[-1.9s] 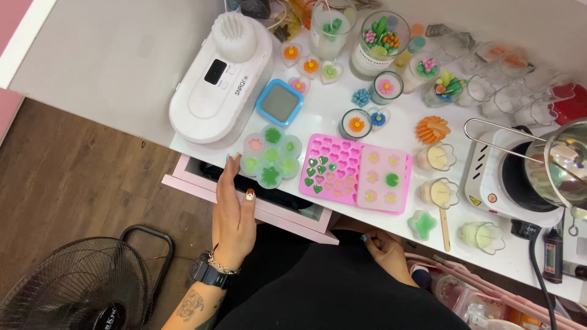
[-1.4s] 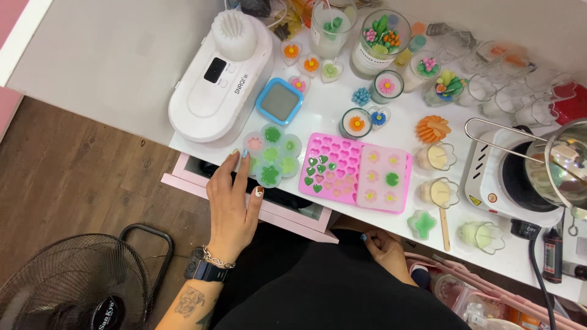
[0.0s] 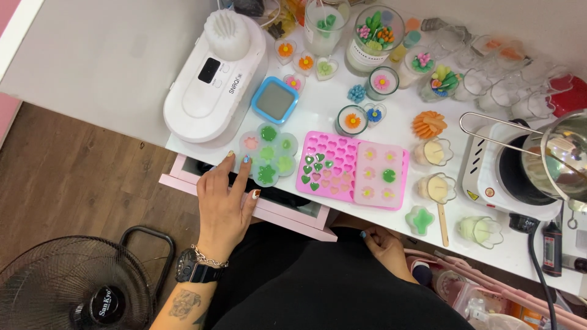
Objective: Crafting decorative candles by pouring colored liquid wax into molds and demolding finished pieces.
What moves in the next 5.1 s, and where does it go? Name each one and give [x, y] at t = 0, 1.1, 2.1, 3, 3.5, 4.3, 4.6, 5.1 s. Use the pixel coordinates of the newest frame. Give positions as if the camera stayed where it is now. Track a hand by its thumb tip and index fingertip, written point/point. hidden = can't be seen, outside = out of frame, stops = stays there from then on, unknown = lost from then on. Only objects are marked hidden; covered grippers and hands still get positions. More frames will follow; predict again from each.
left hand: [258, 190]/[247, 161] [264, 174]/[253, 139] [269, 174]/[254, 138] [275, 179]/[268, 151] [276, 177]/[267, 152] [294, 199]/[292, 164] [294, 202]/[293, 165] [297, 205]/[295, 168]

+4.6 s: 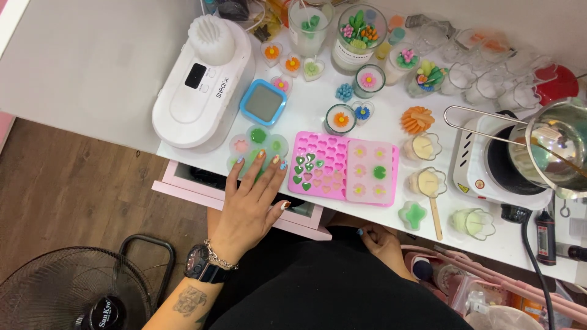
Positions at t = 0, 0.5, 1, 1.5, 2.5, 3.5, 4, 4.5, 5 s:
left hand: [287, 203]/[284, 166] [290, 206]/[286, 170] [290, 205]/[285, 169] [283, 204]/[280, 170] [191, 174]/[198, 185] [200, 175]/[203, 190] stops
right hand: [362, 232]/[361, 233] [360, 232]/[360, 233] [361, 232]/[359, 233] [360, 232]/[359, 233] [421, 253]/[426, 258] [369, 210]/[397, 184] [383, 218]/[399, 194] [482, 235]/[493, 228] [512, 238]/[546, 225]

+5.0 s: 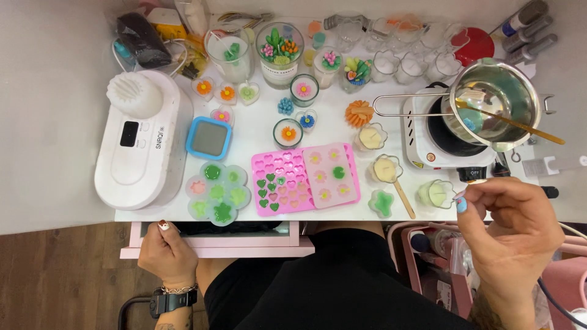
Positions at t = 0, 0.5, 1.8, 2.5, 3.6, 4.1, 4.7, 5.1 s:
right hand: [463, 202]/[487, 182] [471, 201]/[499, 183] [453, 199]/[483, 176] [443, 203]/[473, 175] [424, 211]/[425, 206] [425, 221]/[434, 238] [423, 221]/[431, 195] [429, 225]/[425, 206]

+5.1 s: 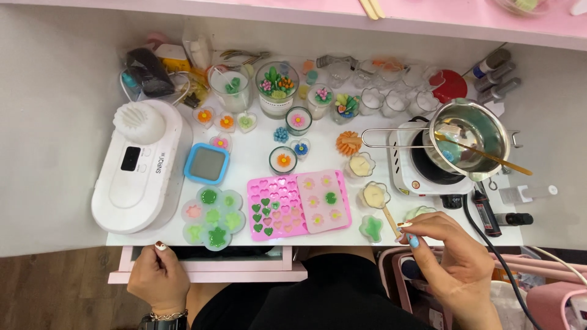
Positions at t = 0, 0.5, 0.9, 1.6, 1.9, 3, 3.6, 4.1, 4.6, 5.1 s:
left hand: [161, 244]/[166, 254] [161, 242]/[166, 253] [159, 240]/[166, 258] [168, 245]/[172, 268] [167, 249]/[173, 269] [171, 245]/[176, 266] [167, 251]/[169, 271] stops
right hand: [413, 244]/[408, 226] [405, 240]/[397, 223] [452, 202]/[460, 187] [368, 106]/[367, 101] [359, 110]/[368, 112] [359, 115]/[354, 108] [360, 120]/[359, 112] [364, 118]/[351, 113] [367, 120]/[357, 112] [364, 108]/[369, 103]

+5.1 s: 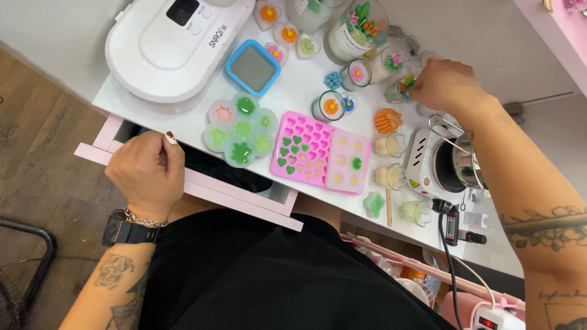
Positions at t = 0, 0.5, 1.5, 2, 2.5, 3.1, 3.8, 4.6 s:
small glass candle with colorful wax succulents and blue flower: [403, 88] [403, 88] [403, 88] [402, 83] [403, 82] [400, 86] [398, 88] [414, 84]
right hand: [416, 95]/[421, 93] [416, 100]/[426, 108] [421, 99]/[414, 94] [410, 99]/[408, 83] [406, 97]/[406, 83] [408, 96]/[409, 86] [412, 97]/[411, 88] [406, 106]/[420, 75]

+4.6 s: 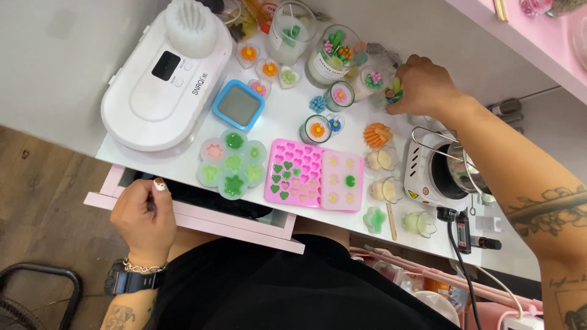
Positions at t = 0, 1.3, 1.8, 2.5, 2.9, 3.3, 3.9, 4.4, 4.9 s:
small glass candle with colorful wax succulents and blue flower: [393, 92] [366, 210] [367, 214] [378, 226] [380, 224] [379, 221] [376, 226] [375, 221] [371, 216]
left hand: [161, 180]/[160, 194] [362, 224]/[380, 180] [356, 233]/[385, 183] [363, 240]/[396, 201] [368, 243]/[400, 200] [375, 244]/[397, 199] [383, 256]/[395, 207] [378, 236]/[392, 196] [375, 236]/[386, 194]
right hand: [391, 113]/[400, 82] [390, 233]/[393, 218] [377, 236]/[402, 235] [384, 252]/[419, 257] [392, 251]/[426, 258] [402, 243]/[434, 251] [433, 242]/[436, 221] [406, 225]/[403, 206] [404, 210]/[392, 205]

